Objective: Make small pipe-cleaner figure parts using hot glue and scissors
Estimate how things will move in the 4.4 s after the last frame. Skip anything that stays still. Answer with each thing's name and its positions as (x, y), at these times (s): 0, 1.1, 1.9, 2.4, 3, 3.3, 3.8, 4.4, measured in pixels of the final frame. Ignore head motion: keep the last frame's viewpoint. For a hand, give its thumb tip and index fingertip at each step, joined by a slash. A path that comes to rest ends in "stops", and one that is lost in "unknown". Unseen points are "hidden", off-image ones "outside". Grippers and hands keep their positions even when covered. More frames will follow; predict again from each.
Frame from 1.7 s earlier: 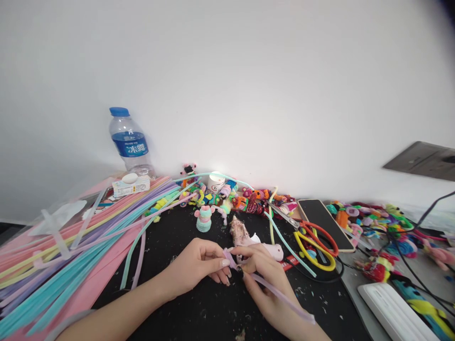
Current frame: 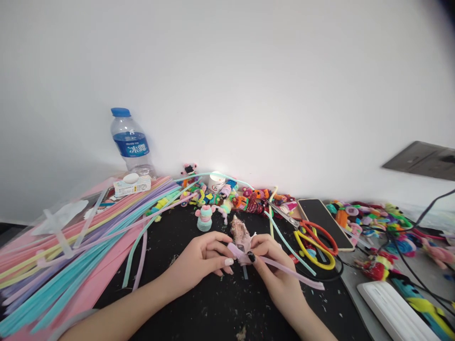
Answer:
lilac pipe cleaner: (270, 262) (269, 270) (268, 265) (268, 262) (271, 272) (271, 269) (276, 271) (275, 266)
left hand: (232, 261)/(235, 246) (232, 256)/(224, 258) (234, 259)/(229, 254) (234, 266)/(235, 258) (236, 265)/(235, 263) (233, 259)/(232, 261) (236, 272)/(233, 269) (238, 277)/(231, 276)
right hand: (253, 255)/(251, 264) (246, 263)/(245, 268) (248, 258)/(247, 267) (250, 255)/(250, 268) (245, 264)/(242, 269) (246, 263)/(243, 267) (243, 265)/(240, 270) (240, 269)/(240, 272)

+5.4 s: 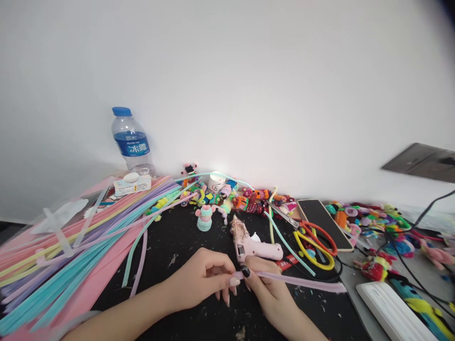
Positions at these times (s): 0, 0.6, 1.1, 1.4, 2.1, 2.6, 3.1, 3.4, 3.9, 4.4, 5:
lilac pipe cleaner: (284, 278) (278, 273) (271, 265) (271, 264) (256, 235) (231, 215) (234, 213) (225, 207) (221, 204) (233, 212) (247, 224)
red and yellow scissors: (310, 241) (310, 241) (310, 241) (310, 241) (310, 241) (305, 235) (305, 238) (308, 233) (281, 253) (272, 267) (271, 269)
left hand: (241, 278)/(238, 290) (237, 286)/(230, 304) (238, 289)/(230, 305) (241, 291)/(238, 293) (234, 262)/(233, 263) (224, 240)/(225, 238) (224, 240)/(222, 241) (221, 233)/(220, 235) (217, 230)/(217, 230) (221, 239)/(224, 242) (224, 246)/(227, 255)
right hand: (244, 268)/(249, 293) (242, 268)/(250, 297) (243, 268)/(250, 291) (244, 267)/(246, 289) (257, 258)/(261, 277) (312, 237)/(314, 225) (310, 247)/(310, 232) (311, 241)/(314, 237) (274, 257)/(285, 258) (265, 272)/(269, 262) (260, 280)/(267, 269)

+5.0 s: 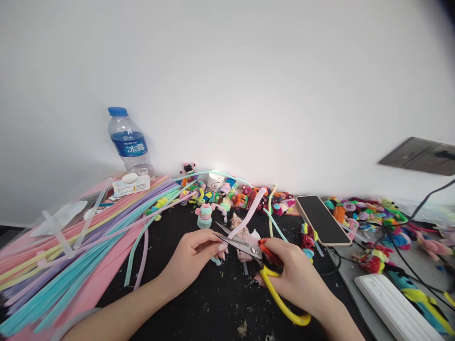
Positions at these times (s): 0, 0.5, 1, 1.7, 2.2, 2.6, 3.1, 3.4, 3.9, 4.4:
lilac pipe cleaner: (246, 221) (246, 222) (226, 245) (228, 245) (229, 243) (230, 245) (227, 237) (226, 235) (229, 248) (237, 262)
red and yellow scissors: (270, 264) (270, 264) (269, 265) (300, 229) (298, 231) (301, 235) stops
mint green pipe cleaner: (280, 232) (280, 232) (280, 232) (280, 232) (280, 232) (277, 225) (259, 279) (251, 271) (243, 252) (255, 283)
left hand: (224, 243)/(227, 252) (225, 246)/(228, 254) (225, 245)/(228, 251) (224, 246)/(225, 247) (222, 244)/(232, 243) (224, 246)/(230, 244) (225, 238)/(227, 238) (224, 236)/(227, 233) (229, 248)/(232, 245) (237, 277)/(239, 254)
right hand: (260, 276)/(267, 265) (260, 279)/(267, 268) (259, 265)/(275, 270) (299, 229)/(300, 220) (300, 231)/(293, 219) (284, 229)/(281, 230) (253, 256)/(244, 241) (240, 271)/(238, 255) (252, 256)/(247, 261) (246, 265)/(238, 266)

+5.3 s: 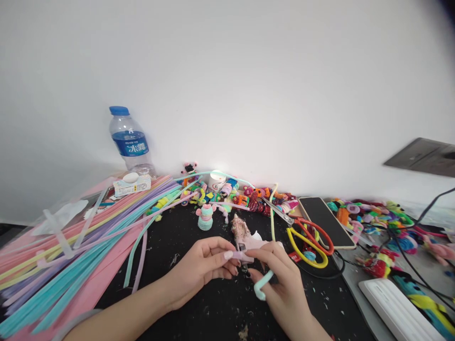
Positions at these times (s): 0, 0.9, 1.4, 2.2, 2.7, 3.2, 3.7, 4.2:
lilac pipe cleaner: (241, 257) (235, 275) (234, 263) (228, 248) (224, 243) (225, 239) stops
mint green pipe cleaner: (264, 280) (256, 298) (245, 266) (244, 274) (263, 326) stops
pink hot glue gun: (250, 242) (250, 242) (250, 242) (250, 242) (251, 246) (260, 247) (263, 252) (263, 252)
left hand: (234, 251)/(237, 253) (243, 282)/(235, 276) (241, 268)/(231, 256) (234, 251)/(230, 248) (230, 247)/(224, 242) (228, 246)/(222, 241) stops
right hand: (252, 266)/(246, 256) (247, 272)/(236, 275) (257, 259)/(251, 269) (250, 278)/(244, 282) (266, 258)/(255, 233) (260, 252)/(255, 247) (258, 262)/(258, 261) (257, 262)/(261, 264)

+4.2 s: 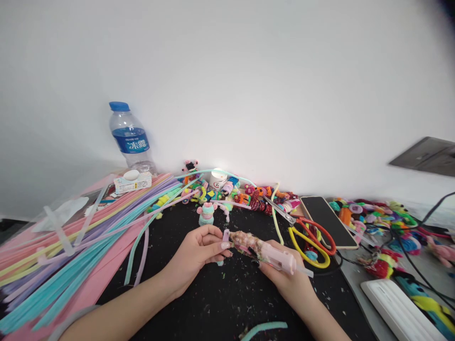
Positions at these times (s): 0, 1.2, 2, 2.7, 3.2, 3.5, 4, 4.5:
lilac pipe cleaner: (226, 237) (225, 235) (226, 235) (237, 254) (238, 257) (239, 261) stops
mint green pipe cleaner: (264, 327) (264, 327) (226, 304) (262, 268) (246, 268) stops
pink hot glue gun: (266, 252) (253, 244) (257, 245) stops
left hand: (230, 242)/(224, 240) (230, 242)/(222, 236) (229, 242)/(223, 236) (239, 259)/(234, 259) (239, 262)/(236, 262) (241, 264)/(237, 264) stops
right hand: (259, 261)/(263, 264) (268, 255)/(258, 231) (234, 301)/(234, 303) (259, 264)/(254, 277) (249, 268)/(253, 295) (249, 268)/(254, 296) (250, 265)/(257, 292) (251, 265)/(251, 285)

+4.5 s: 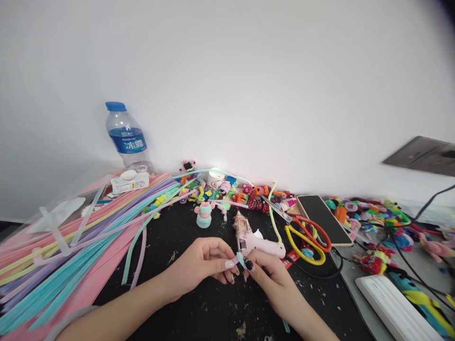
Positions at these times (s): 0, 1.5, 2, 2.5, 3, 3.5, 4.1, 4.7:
lilac pipe cleaner: (235, 260) (234, 271) (236, 271) (235, 273) (234, 272) (232, 285) (229, 304) (229, 326)
mint green pipe cleaner: (242, 262) (253, 272) (253, 276) (252, 278) (250, 277) (247, 277) (245, 287) (245, 293)
left hand: (238, 263)/(235, 262) (240, 274)/(238, 271) (240, 273)/(236, 273) (240, 273)/(236, 276) (239, 273)/(236, 278) (240, 283)/(235, 286) (238, 301)/(233, 306) (240, 325)/(235, 329)
right hand: (247, 262)/(247, 282) (247, 274)/(261, 287) (248, 276)/(260, 288) (249, 280)/(258, 290) (242, 273)/(253, 294) (240, 274)/(245, 291) (234, 285)/(243, 297) (230, 302)/(236, 311)

